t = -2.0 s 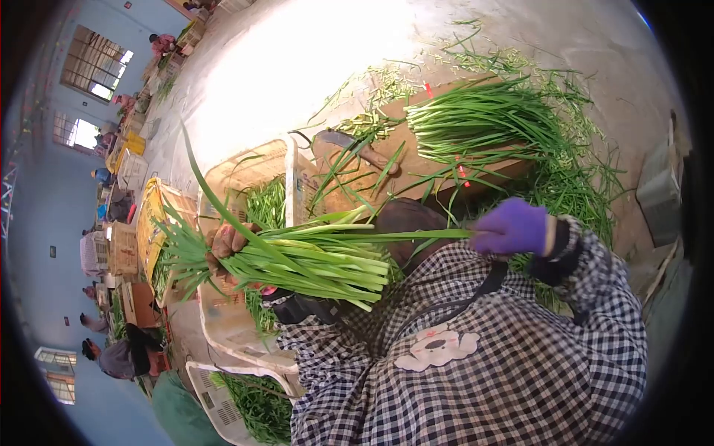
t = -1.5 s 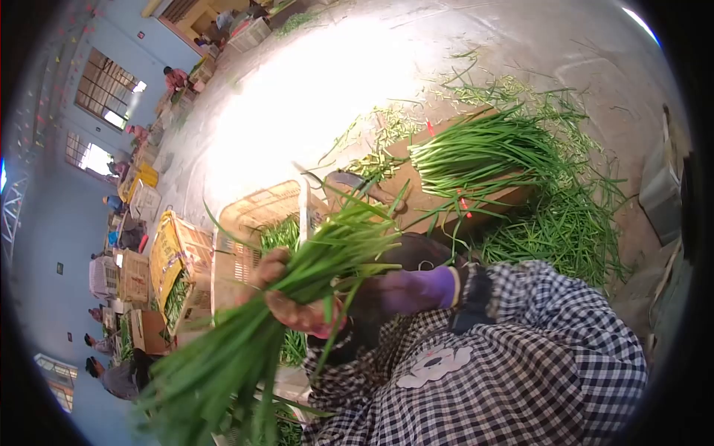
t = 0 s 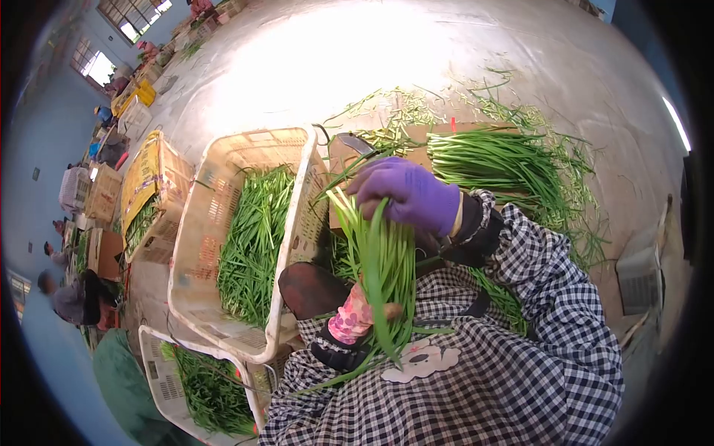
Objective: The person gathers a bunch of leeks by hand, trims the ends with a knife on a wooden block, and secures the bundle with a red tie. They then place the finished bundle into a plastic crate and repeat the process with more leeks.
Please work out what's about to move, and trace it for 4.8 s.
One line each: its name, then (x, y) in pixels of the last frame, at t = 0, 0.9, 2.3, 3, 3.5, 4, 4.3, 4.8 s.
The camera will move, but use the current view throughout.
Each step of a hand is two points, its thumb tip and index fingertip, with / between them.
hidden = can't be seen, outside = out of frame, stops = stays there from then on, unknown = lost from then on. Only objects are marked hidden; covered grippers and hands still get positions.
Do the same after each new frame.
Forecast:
small bunch of loose leeks: (383, 273) (383, 262) (389, 262) (367, 256) (396, 268) (364, 290) (352, 295) (323, 335)
left hand: (398, 305)/(398, 273) (402, 301)/(394, 265) (396, 299)/(401, 279) (370, 298)/(374, 289) (399, 310)/(405, 283) (374, 259)/(375, 208) (370, 251)/(370, 214) (329, 244)/(334, 181)
right hand: (372, 216)/(369, 210) (428, 240)/(428, 205) (512, 274)/(508, 243) (545, 220)/(545, 240) (407, 262)/(376, 234) (358, 294)/(325, 274) (389, 268)/(362, 248) (294, 226)/(234, 191)

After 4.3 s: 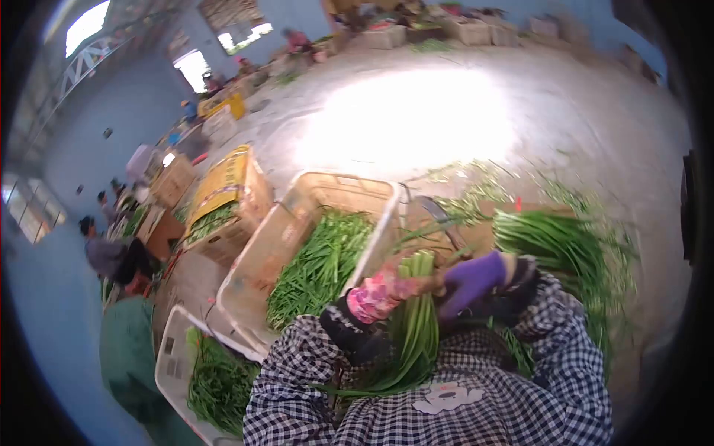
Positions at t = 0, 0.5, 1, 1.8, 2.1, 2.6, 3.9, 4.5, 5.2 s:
small bunch of loose leeks: (415, 318) (394, 333) (230, 213) (577, 183) (554, 232) (548, 237) hidden hidden hidden
left hand: (439, 285)/(442, 260) (426, 262)/(432, 226) (194, 137)/(187, 116) (512, 169)/(508, 153) (514, 228)/(516, 213) (524, 200)/(516, 184) (525, 213)/(520, 216) stops
right hand: (446, 305)/(427, 289) (409, 245)/(361, 217) (434, 280)/(421, 249) (559, 185)/(556, 170) (551, 242)/(548, 222) (546, 242)/(544, 231) (532, 235)/(532, 231) (539, 315)/(532, 310) (518, 319)/(515, 317)

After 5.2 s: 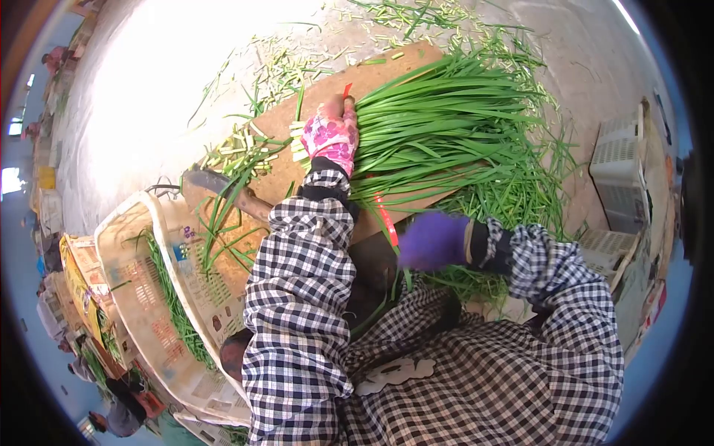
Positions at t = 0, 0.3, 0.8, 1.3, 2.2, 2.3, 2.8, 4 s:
large bundle of leeks: (430, 126) (430, 126) (430, 126) (430, 126) (437, 116) stops
red tie: (384, 214) (384, 214) (389, 211) (386, 218) (369, 151) (363, 141) (357, 130) (360, 138)
left hand: (349, 100)/(343, 101) (349, 99)/(343, 101) (350, 104)/(345, 103) (352, 103)/(344, 102) (356, 140)/(351, 138) (367, 146)/(355, 141) (371, 149)/(342, 118) (355, 119)/(355, 122)
right hand: (422, 264)/(416, 262) (437, 241)/(424, 238) (404, 234)/(401, 228) (447, 250)/(432, 244) (357, 126)/(360, 127) (356, 125)/(358, 127) (371, 136)/(377, 129) (365, 151)/(377, 152)

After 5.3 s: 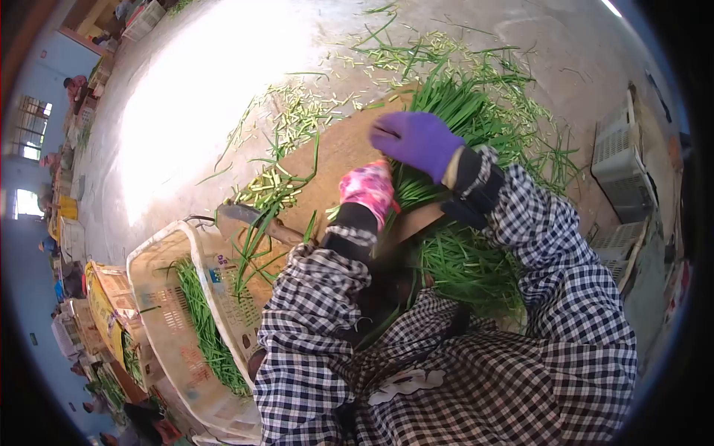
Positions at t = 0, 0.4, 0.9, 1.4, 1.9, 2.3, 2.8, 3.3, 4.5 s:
large bundle of leeks: (435, 151) (428, 154) (429, 155) (417, 177) (102, 329) hidden (135, 404) (155, 372) (238, 284)
red tie: (390, 184) (376, 190) (386, 197) (389, 203) (94, 306) (108, 425) (173, 404) (189, 374) hidden
knife with wooden handle: (264, 222) (264, 222) (264, 222) (264, 222) (274, 206) (282, 194) (288, 289) (318, 197) (353, 210)
left hand: (384, 182)/(379, 174) (370, 174)/(367, 177) (383, 220)/(380, 217) (422, 246)/(415, 240) (118, 329)/(87, 295) unknown
right hand: (371, 146)/(380, 145) (370, 214)/(399, 222) (390, 191)/(394, 185) (427, 187)/(405, 160) (258, 230)/(262, 191) (307, 206)/(304, 190) (304, 290)/(299, 284) (351, 203)/(338, 206) (386, 245)/(381, 221)

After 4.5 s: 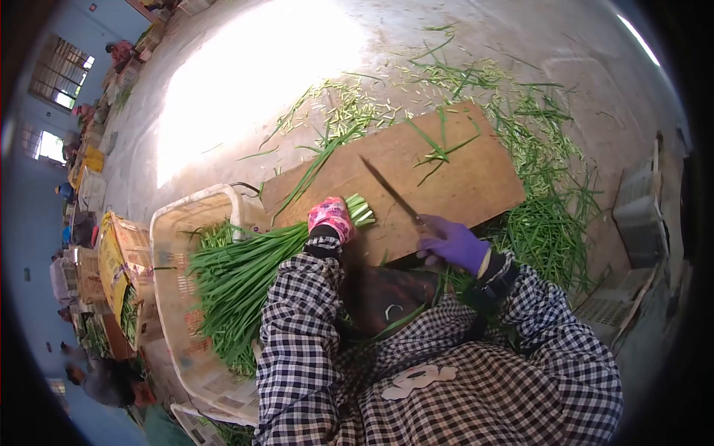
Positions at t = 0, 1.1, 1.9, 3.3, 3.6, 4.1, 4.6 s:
large bundle of leeks: (273, 254) (274, 262) (276, 265) (273, 278) (274, 279) (284, 251) (280, 282)
red tie: hidden hidden hidden (351, 259) (352, 256) (312, 247) (295, 308)
knife with wooden handle: (402, 203) (358, 208) (404, 228) (362, 203) (412, 135) (459, 166) (454, 172)
left hand: (350, 229)/(339, 210) (354, 229)/(342, 211) (359, 241)/(337, 212) (349, 263)/(329, 225) (347, 265)/(327, 222) (330, 244)/(314, 208) (306, 293)/(270, 263)
right hand: (428, 238)/(425, 218) (377, 240)/(385, 241) (425, 266)/(426, 264) (382, 212)/(386, 203) (420, 153)/(425, 167) (465, 188)/(473, 164) (367, 245)/(359, 234)

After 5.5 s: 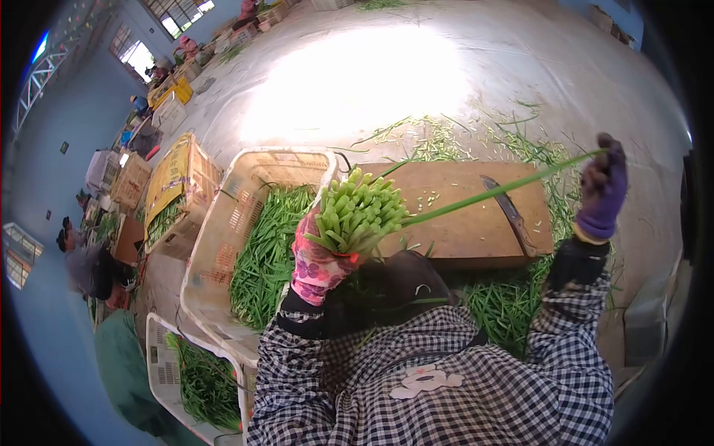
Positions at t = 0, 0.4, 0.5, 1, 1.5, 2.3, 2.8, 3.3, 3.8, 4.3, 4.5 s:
large bundle of leeks: (346, 229) (348, 234) (362, 236) (363, 240) (375, 245) (154, 397) outside (195, 365) (210, 370) stops
red tie: (349, 258) (349, 265) (358, 269) (365, 276) (378, 284) (122, 365) (126, 436) (172, 344) hidden hidden hidden
left hand: (370, 243)/(346, 206) (375, 252)/(351, 213) (379, 258)/(355, 219) (364, 248)/(361, 221) (390, 274)/(368, 228) (130, 386)/(126, 360) (127, 440)/(128, 431) (227, 353)/(209, 354) (221, 365)/(220, 360) (323, 268)/(325, 258) (333, 255)/(336, 248)
right hand: (617, 150)/(604, 137) (531, 256)/(532, 226) (464, 258)/(461, 217) (599, 213)/(596, 219) (454, 248)/(448, 241) (494, 218)/(484, 223) (454, 233)/(449, 240) (454, 242)/(449, 250) (368, 243)/(365, 242) (428, 312)/(427, 303) (426, 323)/(429, 321)

